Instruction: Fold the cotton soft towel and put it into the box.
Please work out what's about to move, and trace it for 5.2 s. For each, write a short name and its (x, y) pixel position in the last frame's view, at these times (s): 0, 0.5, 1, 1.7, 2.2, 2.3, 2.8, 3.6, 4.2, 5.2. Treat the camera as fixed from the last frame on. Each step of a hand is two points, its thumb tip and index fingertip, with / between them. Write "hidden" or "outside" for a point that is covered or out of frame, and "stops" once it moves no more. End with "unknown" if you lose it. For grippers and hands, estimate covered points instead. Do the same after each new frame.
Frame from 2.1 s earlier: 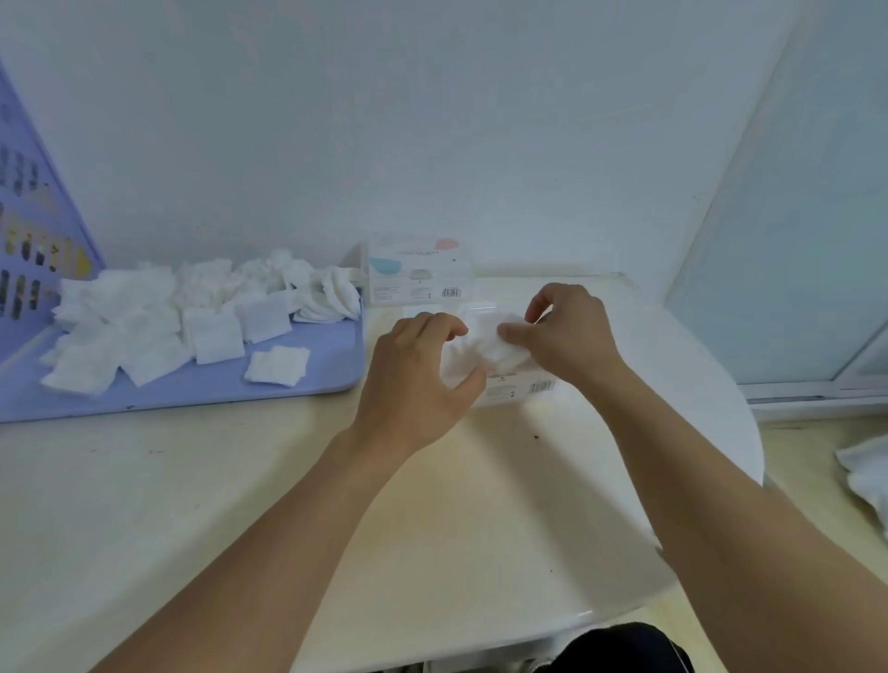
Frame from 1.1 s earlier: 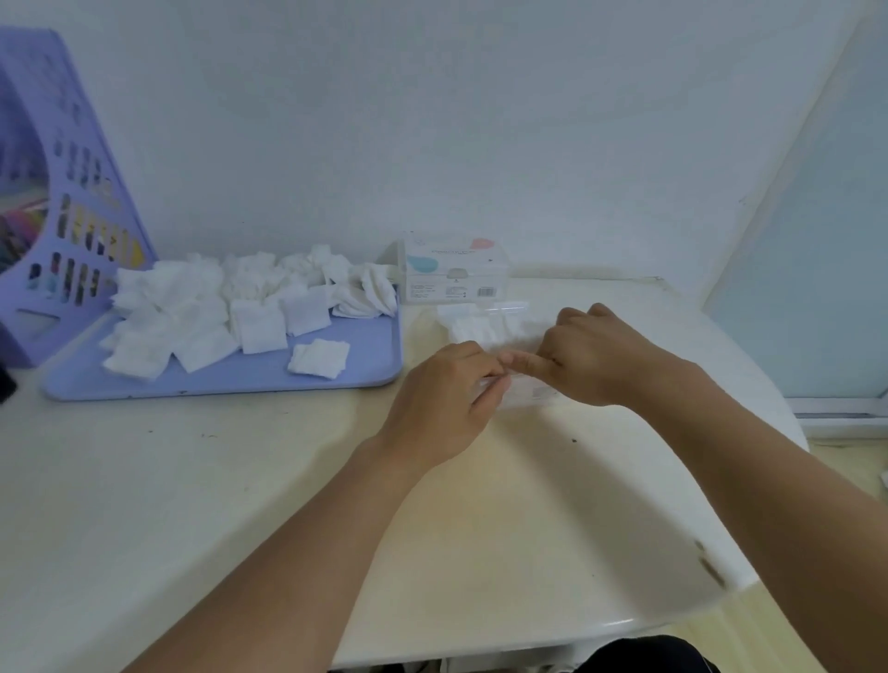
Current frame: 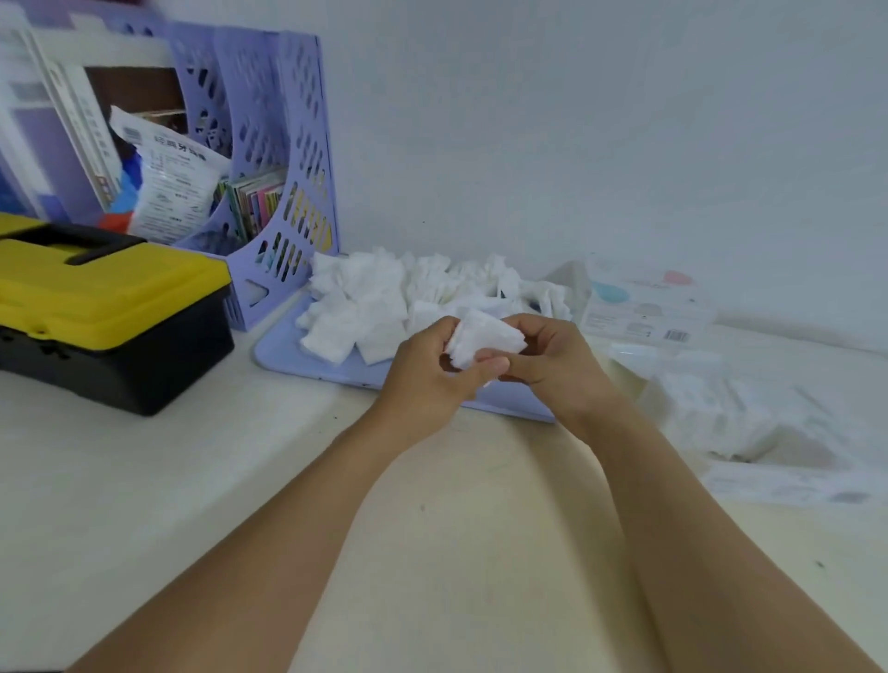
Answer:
folded white cotton towel stack: (483, 337) (439, 325) (383, 302) (448, 310) (507, 350) (514, 354) (522, 356) (519, 353) (524, 353) (526, 355)
left hand: (505, 354)/(482, 341) (440, 318)/(428, 322) (391, 299)/(387, 296) (446, 308)/(440, 300) (498, 346)/(508, 324) (497, 336)/(509, 326) (499, 336)/(521, 332) (484, 331)/(509, 330) (489, 327)/(509, 323) (493, 338)/(517, 336)
right hand: (485, 362)/(485, 343) (504, 319)/(519, 291) (476, 331)/(464, 298) (538, 281)/(546, 272) (518, 365)/(515, 346) (522, 366)/(522, 351) (529, 358)/(527, 350) (527, 359)/(532, 342) (532, 360)/(534, 345) (534, 363)/(539, 352)

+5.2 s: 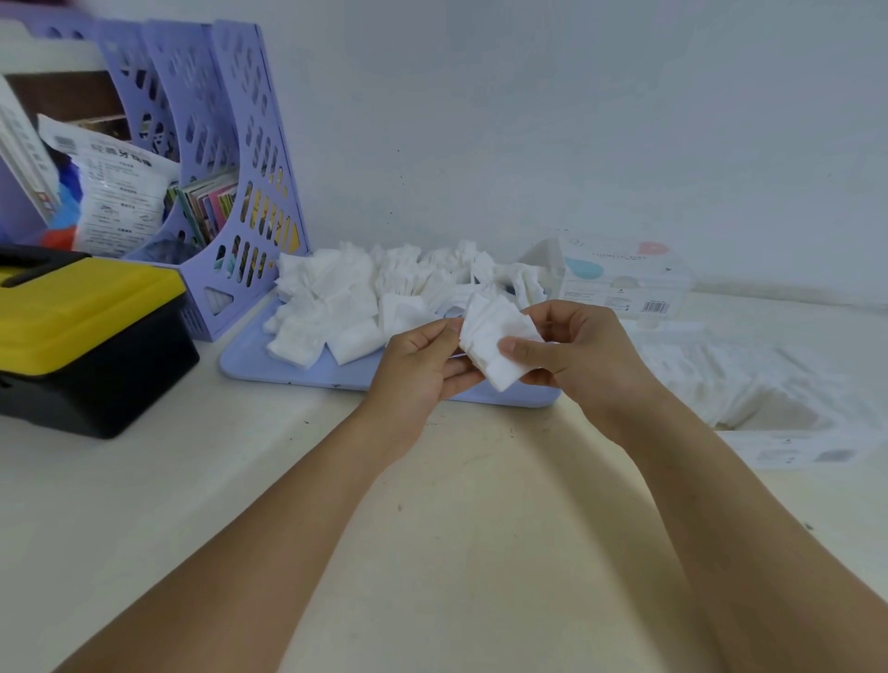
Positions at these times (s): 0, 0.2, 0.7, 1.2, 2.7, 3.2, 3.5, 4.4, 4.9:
left hand: (462, 325)/(486, 321) (470, 313)/(490, 324) (466, 323)/(486, 325) (463, 323)/(483, 321) (467, 326)/(488, 327) (483, 327)/(497, 331) (498, 361)/(504, 332) (482, 340)/(499, 329) (478, 335)/(497, 331)
right hand: (505, 347)/(511, 335) (505, 350)/(512, 338) (502, 351)/(516, 331) (501, 347)/(521, 319) (505, 332)/(516, 321) (509, 328)/(519, 319) (519, 320)/(528, 320) (526, 316)/(528, 294) (528, 307)/(519, 292)

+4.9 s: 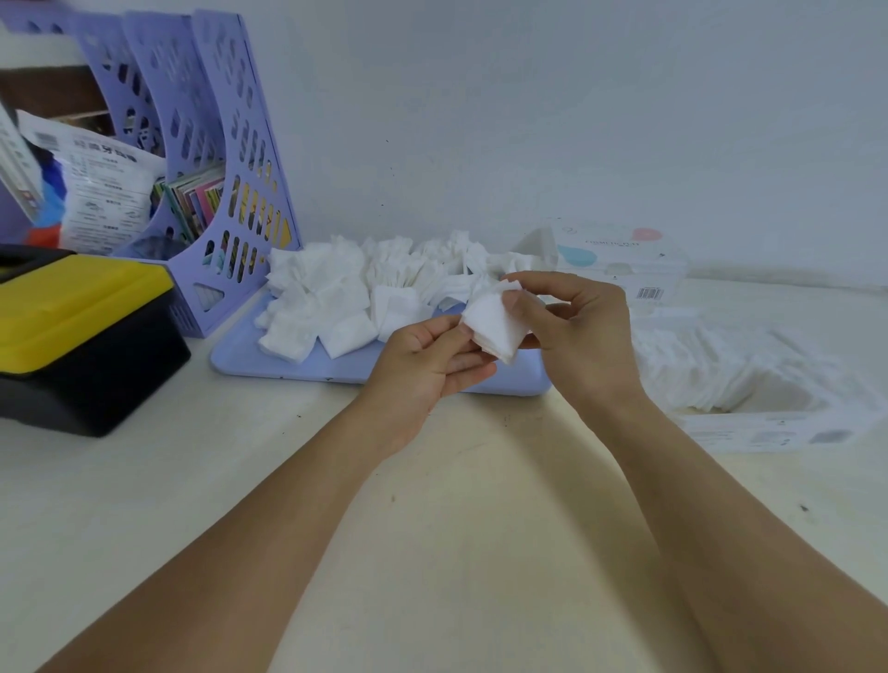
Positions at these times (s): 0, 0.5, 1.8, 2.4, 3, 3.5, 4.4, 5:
folded white cotton towel stack: (495, 321) (504, 303) (495, 330) (485, 338) (482, 319) (468, 322) (744, 378) hidden
left hand: (469, 325)/(488, 319) (459, 323)/(475, 322) (475, 329)/(489, 329) (455, 321)/(469, 321) (449, 320)/(469, 309) (463, 313)/(477, 304) (790, 417)/(725, 337) (719, 409)/(677, 418)
right hand: (519, 294)/(510, 280) (549, 267)/(535, 261) (509, 314)/(500, 281) (503, 337)/(509, 329) (488, 330)/(486, 311) (473, 312)/(489, 282) (750, 380)/(811, 387) (810, 386)/(810, 369)

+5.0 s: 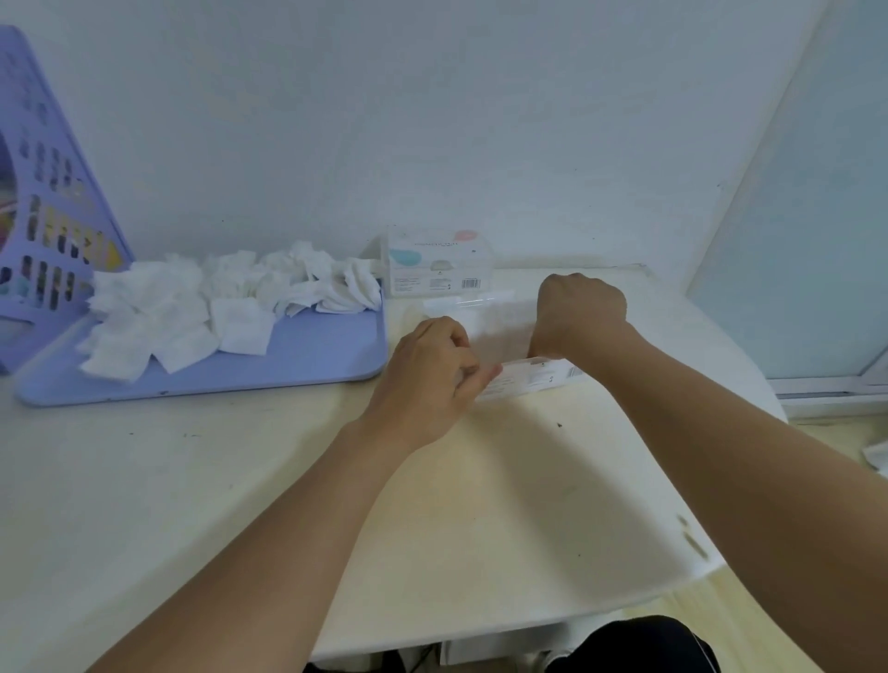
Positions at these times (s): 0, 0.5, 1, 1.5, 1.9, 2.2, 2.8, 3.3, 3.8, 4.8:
folded white cotton towel stack: (243, 326) (243, 326) (241, 331) (293, 336) (301, 336) (305, 340) (318, 347) (301, 342) (304, 342) (169, 308)
left hand: (494, 363)/(475, 376) (226, 314)/(206, 289) (181, 316)/(114, 306) (291, 322)/(289, 314) (276, 318)/(300, 320) (293, 331)/(315, 325) (291, 318)/(323, 329) (302, 349)/(320, 335) (282, 340)/(318, 331) (154, 320)/(159, 290)
right hand: (557, 338)/(552, 325) (286, 323)/(314, 327) (227, 346)/(238, 309) (294, 346)/(289, 325) (322, 322)/(327, 297) (316, 313)/(314, 288) (321, 321)/(316, 298) (285, 348)/(285, 304) (290, 361)/(291, 337) (244, 323)/(278, 336)

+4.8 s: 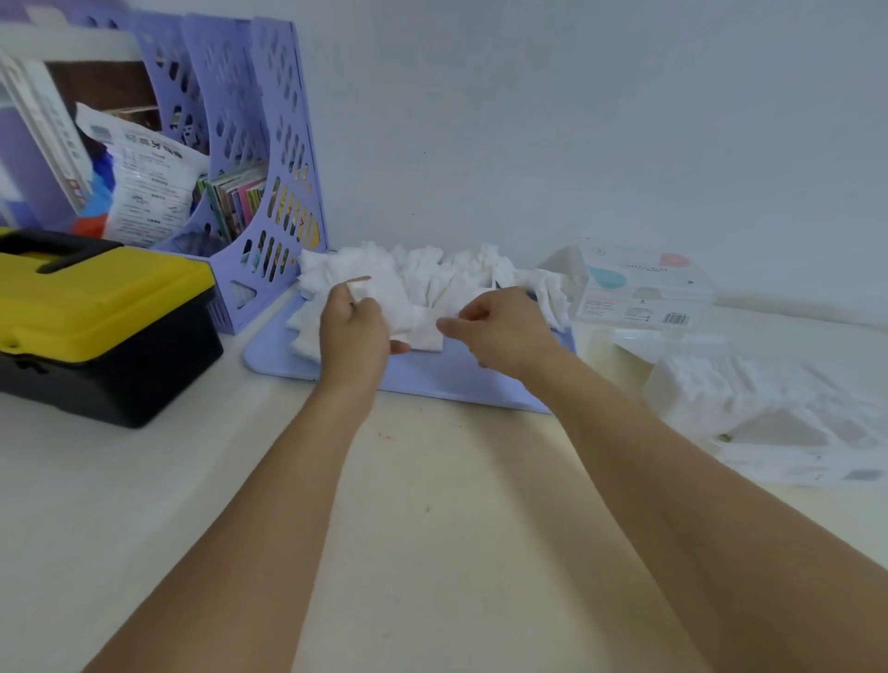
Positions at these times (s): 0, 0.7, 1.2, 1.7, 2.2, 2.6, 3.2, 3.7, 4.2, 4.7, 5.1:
folded white cotton towel stack: (380, 301) (424, 305) (436, 324) (282, 282) (296, 302) (297, 300) (302, 297) (318, 271) (395, 293) (273, 269) (311, 306)
left hand: (365, 310)/(374, 281) (414, 325)/(419, 304) (414, 333)/(426, 318) (279, 286)/(271, 280) (294, 301)/(291, 290) (292, 304)/(290, 292) (296, 298)/(290, 291) (355, 285)/(362, 280) (371, 279)/(390, 280) (271, 273)/(269, 260) (305, 312)/(305, 292)
right hand: (445, 328)/(473, 346) (433, 303)/(462, 319) (445, 318)/(471, 340) (406, 294)/(423, 321) (353, 289)/(387, 309) (374, 333)/(398, 339) (400, 288)/(358, 257) (380, 259)/(381, 271) (416, 291)/(426, 309) (384, 335)/(424, 362) (351, 358)/(377, 353)

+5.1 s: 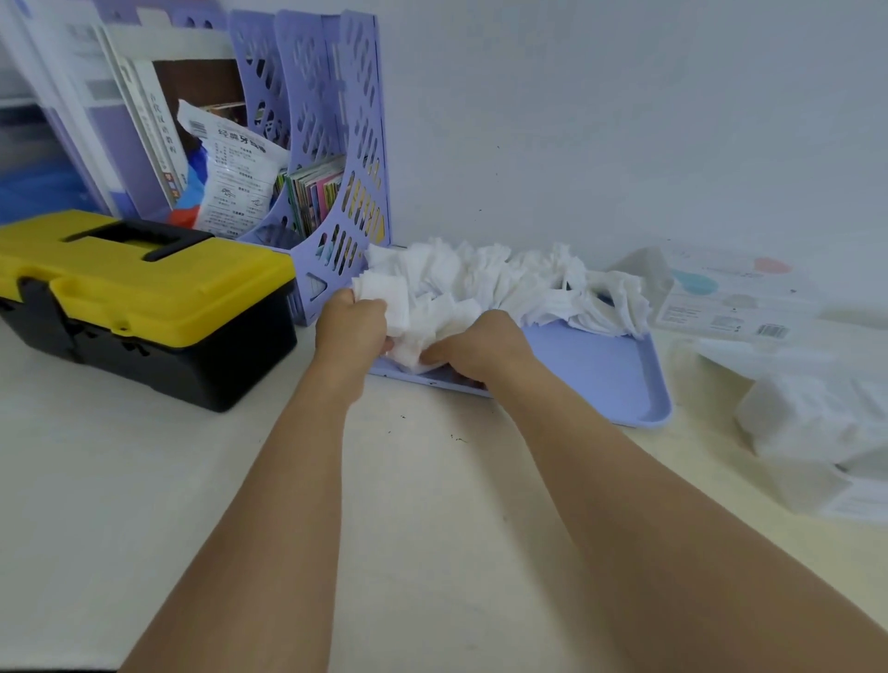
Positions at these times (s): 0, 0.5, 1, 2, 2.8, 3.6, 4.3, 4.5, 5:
folded white cotton towel stack: (383, 301) (381, 300) (567, 323) (749, 366) (730, 364) outside outside outside outside
left hand: (378, 306)/(377, 287) (378, 307)/(376, 289) (540, 323)/(539, 325) (714, 354)/(733, 368) (746, 372)/(754, 366) outside/(884, 390) (880, 473)/(833, 485) (880, 459)/(800, 484) outside/(827, 490)
right hand: (421, 355)/(447, 352) (402, 345)/(441, 338) (591, 340)/(598, 316) (771, 346)/(773, 355) (763, 339)/(724, 313) outside (884, 464)/outside (866, 459)/outside (876, 442)/outside

